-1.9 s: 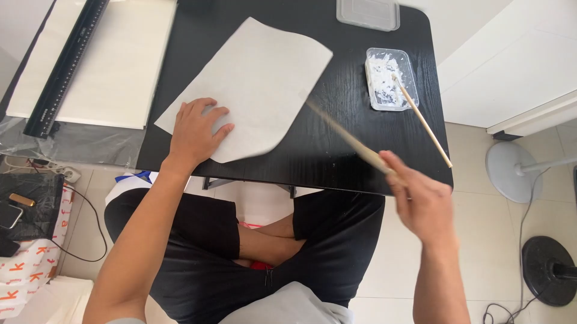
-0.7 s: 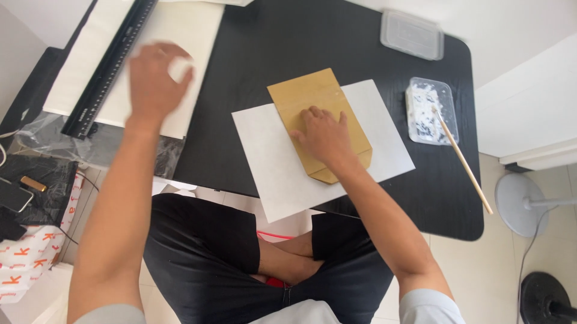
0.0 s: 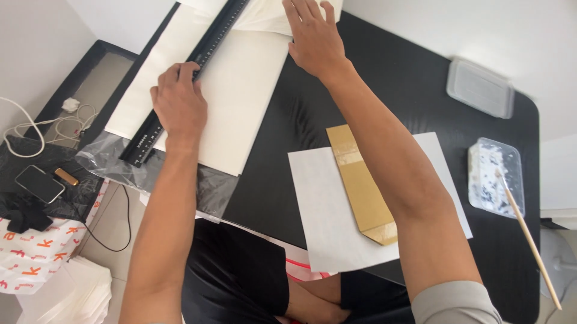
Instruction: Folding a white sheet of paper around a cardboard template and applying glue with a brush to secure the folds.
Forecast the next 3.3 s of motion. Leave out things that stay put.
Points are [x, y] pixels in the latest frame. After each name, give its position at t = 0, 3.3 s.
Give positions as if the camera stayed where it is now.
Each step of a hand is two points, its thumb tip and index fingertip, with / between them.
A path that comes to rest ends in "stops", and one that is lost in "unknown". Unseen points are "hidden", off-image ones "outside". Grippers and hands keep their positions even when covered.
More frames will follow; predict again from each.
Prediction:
left hand: [195, 87]/[195, 69] [181, 72]/[190, 76]
right hand: [294, 41]/outside [283, 22]/[284, 5]

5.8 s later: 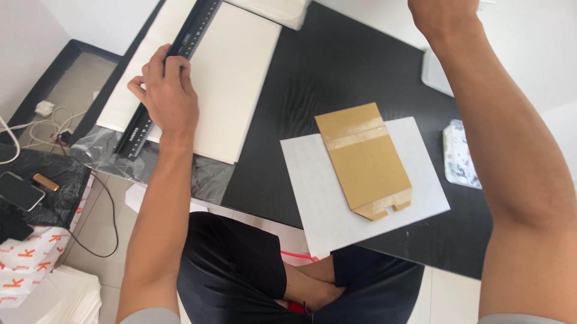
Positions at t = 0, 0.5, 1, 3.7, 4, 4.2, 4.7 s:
stack of white paper bags: hidden [523, 87] [572, 281] outside [149, 213] [147, 194] [209, 216]
left hand: [176, 68]/[186, 69] [186, 83]/[193, 78] [183, 81]/[196, 76] outside [153, 239]/[147, 239] [154, 219]/[145, 217] [101, 182]/[97, 186]

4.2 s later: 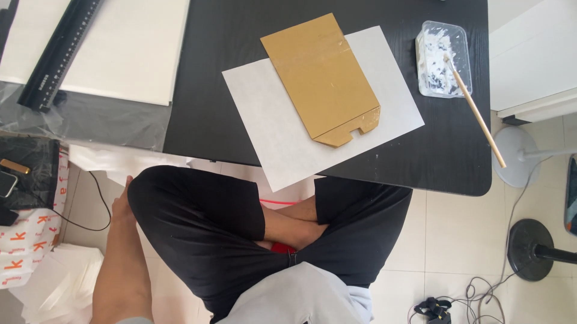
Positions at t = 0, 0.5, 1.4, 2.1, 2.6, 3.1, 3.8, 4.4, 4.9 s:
white paper sheet: [323, 103] [323, 103] [323, 98] [314, 92] stops
brown cardboard template: [321, 79] [321, 79] [325, 79] [314, 73] [314, 75] [314, 70] [312, 66] [314, 64] [316, 62]
stack of white paper bags: [113, 162] [153, 163] stops
left hand: [131, 188]/[122, 188] [30, 145]/[30, 151] [275, 107]/[274, 96] [274, 83]/[277, 65] [277, 88]/[273, 78] [272, 86]/[275, 85] [265, 90]/[270, 73] [269, 90]/[273, 88] [269, 90]/[275, 83]
right hand: [341, 310]/[343, 304] [417, 208]/[416, 218] [359, 129]/[370, 113] [357, 98]/[361, 89] [362, 88]/[358, 86] [364, 91]/[358, 87] [353, 94]/[358, 81] [362, 89]/[358, 84] [362, 89]/[359, 82]

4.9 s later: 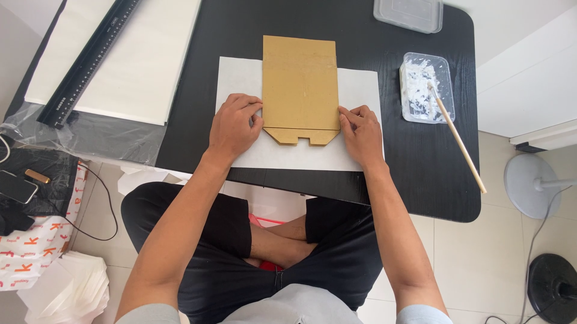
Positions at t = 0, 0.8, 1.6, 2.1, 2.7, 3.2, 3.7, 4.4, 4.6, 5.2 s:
left hand: [254, 115]/[261, 108] [253, 115]/[259, 105] [256, 112]/[258, 103] [246, 111]/[225, 93] [242, 107]/[232, 77] [236, 98]/[228, 107] [289, 95]/[275, 104] [288, 102]/[291, 93] [292, 107]/[293, 95] [294, 117]/[294, 93]

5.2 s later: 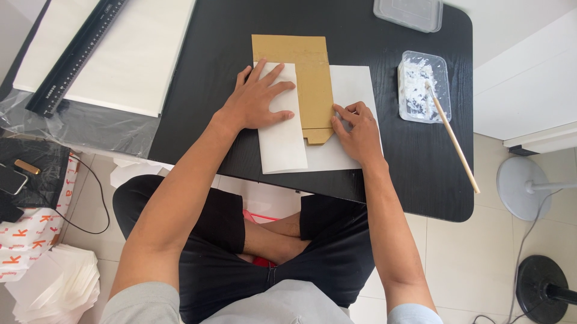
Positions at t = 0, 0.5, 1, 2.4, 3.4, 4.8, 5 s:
right hand: [335, 117]/[335, 106] [334, 118]/[335, 106] [336, 116]/[334, 106] [295, 108]/[313, 84] [355, 110]/[375, 89] [298, 131]/[309, 134] [302, 126]/[310, 132]

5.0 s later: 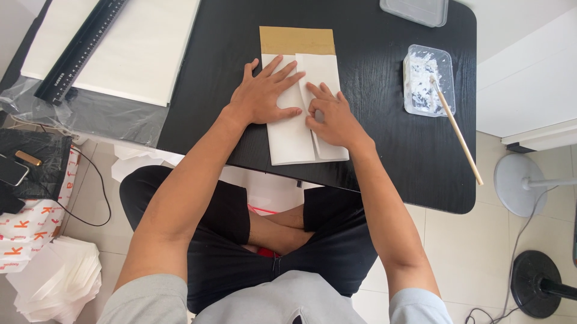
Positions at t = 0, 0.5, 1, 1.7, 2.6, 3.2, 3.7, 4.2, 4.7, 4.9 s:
left hand: [301, 109]/[304, 75] [298, 108]/[302, 73] [269, 94]/[270, 61] [270, 101]/[266, 82] [262, 95]/[264, 82] [262, 95]/[263, 81] [262, 95]/[263, 82] [244, 90]/[225, 71] [249, 84]/[242, 60] [238, 72]/[217, 42]
right hand: [310, 118]/[317, 124] [392, 100]/[395, 95] [316, 129]/[294, 117] [331, 116]/[341, 91] [333, 114]/[341, 100] [332, 114]/[342, 99] [333, 113]/[343, 98] [341, 112]/[354, 92] stops

